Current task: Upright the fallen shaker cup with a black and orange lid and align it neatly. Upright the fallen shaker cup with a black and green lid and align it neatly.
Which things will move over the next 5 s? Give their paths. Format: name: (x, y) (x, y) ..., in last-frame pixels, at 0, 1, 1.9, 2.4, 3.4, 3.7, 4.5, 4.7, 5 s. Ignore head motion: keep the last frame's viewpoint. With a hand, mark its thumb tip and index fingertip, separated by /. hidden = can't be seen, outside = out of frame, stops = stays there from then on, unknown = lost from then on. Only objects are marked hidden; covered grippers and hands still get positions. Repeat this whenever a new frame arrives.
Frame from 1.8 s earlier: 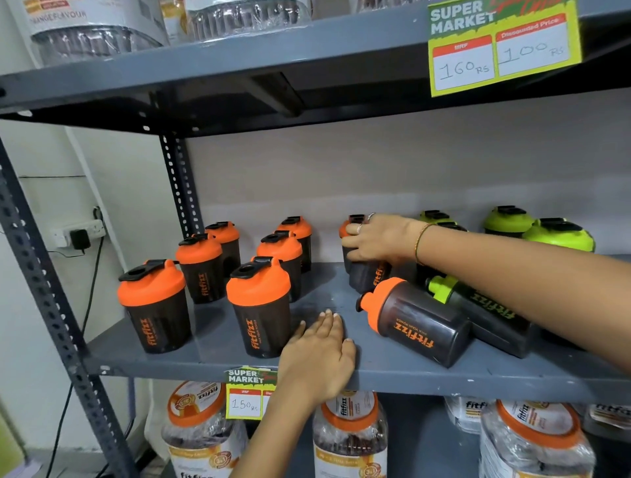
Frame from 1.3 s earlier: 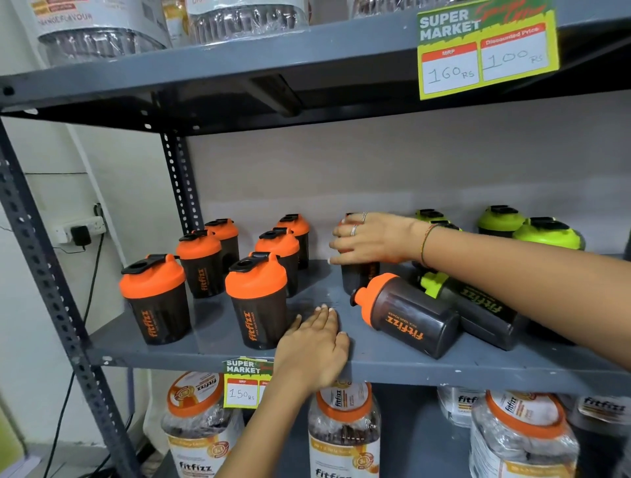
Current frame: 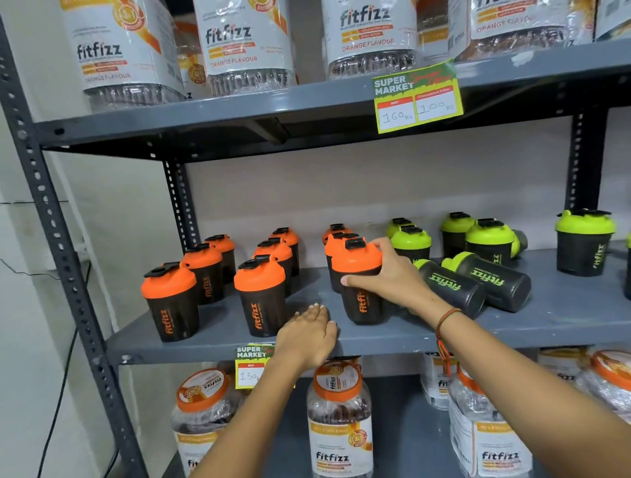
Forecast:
green-lidded black shaker cup: (451, 288) (436, 290) (426, 284) stops
green-lidded black shaker cup: (491, 281) (491, 281) (491, 281) (487, 279) (517, 273) stops
left hand: (333, 320)/(324, 304) (332, 321)/(325, 305) (332, 321)/(325, 305) (332, 321)/(325, 304) (331, 320)/(324, 303) (324, 307)/(313, 286) (536, 327)/(484, 291) (554, 338)/(479, 289) (540, 318)/(482, 281)
right hand: (342, 280)/(367, 251) (417, 306)/(435, 277) (413, 285)/(455, 250) (463, 299)/(489, 271) (490, 280)/(542, 266) (492, 273)/(555, 248) outside (573, 169)/(575, 160) (507, 229)/(490, 210)

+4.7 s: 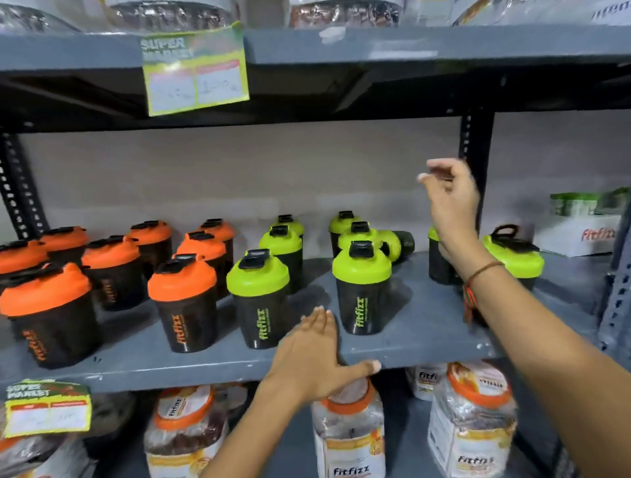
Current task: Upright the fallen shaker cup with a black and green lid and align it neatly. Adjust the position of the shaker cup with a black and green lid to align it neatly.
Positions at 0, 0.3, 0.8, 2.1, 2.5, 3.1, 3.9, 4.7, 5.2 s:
green-lidded black shaker cup: (260, 300) (260, 300) (260, 300) (260, 300) (260, 300) (260, 300) (259, 291) (282, 293) (268, 306)
green-lidded black shaker cup: (362, 288) (362, 288) (362, 288) (362, 288) (362, 288) (362, 288) (366, 287) (381, 286) (382, 282)
green-lidded black shaker cup: (397, 245) (397, 245) (389, 250) (416, 235) (418, 234) (416, 228) stops
left hand: (377, 364)/(329, 303) (370, 340)/(333, 294) (349, 348)/(336, 333) (344, 344)/(331, 334) (346, 345)/(333, 333) (349, 327)/(346, 302) (290, 309)/(238, 286) (322, 317)/(268, 294) (116, 321)/(79, 299)
right hand: (420, 176)/(426, 165) (383, 233)/(373, 211) (392, 263)/(372, 228) (405, 227)/(421, 220) (403, 231)/(421, 217) (394, 144)/(391, 144) (348, 324)/(388, 265) (365, 328)/(406, 258) (298, 289)/(347, 243)

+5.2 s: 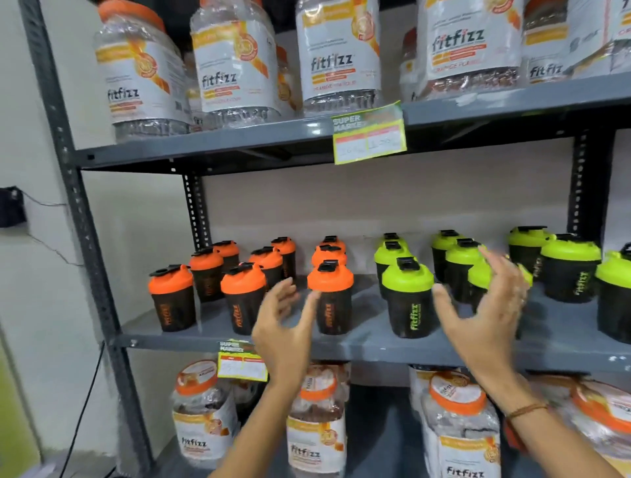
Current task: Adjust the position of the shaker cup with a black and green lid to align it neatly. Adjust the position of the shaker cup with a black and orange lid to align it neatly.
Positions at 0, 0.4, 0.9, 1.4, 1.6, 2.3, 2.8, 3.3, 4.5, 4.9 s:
orange-lidded black shaker cup: (328, 259) (328, 259) (328, 259) (328, 259) (328, 259) (328, 259) (322, 265) (312, 267) (277, 274) (277, 274)
orange-lidded black shaker cup: (331, 297) (331, 297) (325, 297) (317, 300) (317, 301) (312, 303) stops
left hand: (316, 296)/(292, 281) (256, 320)/(215, 294) (254, 320)/(240, 308) (255, 318)/(239, 308) (254, 324)/(241, 304) (235, 321)/(239, 306) (225, 320)/(240, 303) (230, 318)/(241, 303) stops
right hand: (441, 284)/(482, 251) (312, 320)/(358, 281) (306, 318)/(345, 291) (296, 322)/(335, 298) (290, 325)/(336, 291) (324, 217)/(322, 207) (319, 259)/(316, 246) (306, 258)/(323, 251) (244, 257)/(254, 249) (259, 260)/(256, 250)

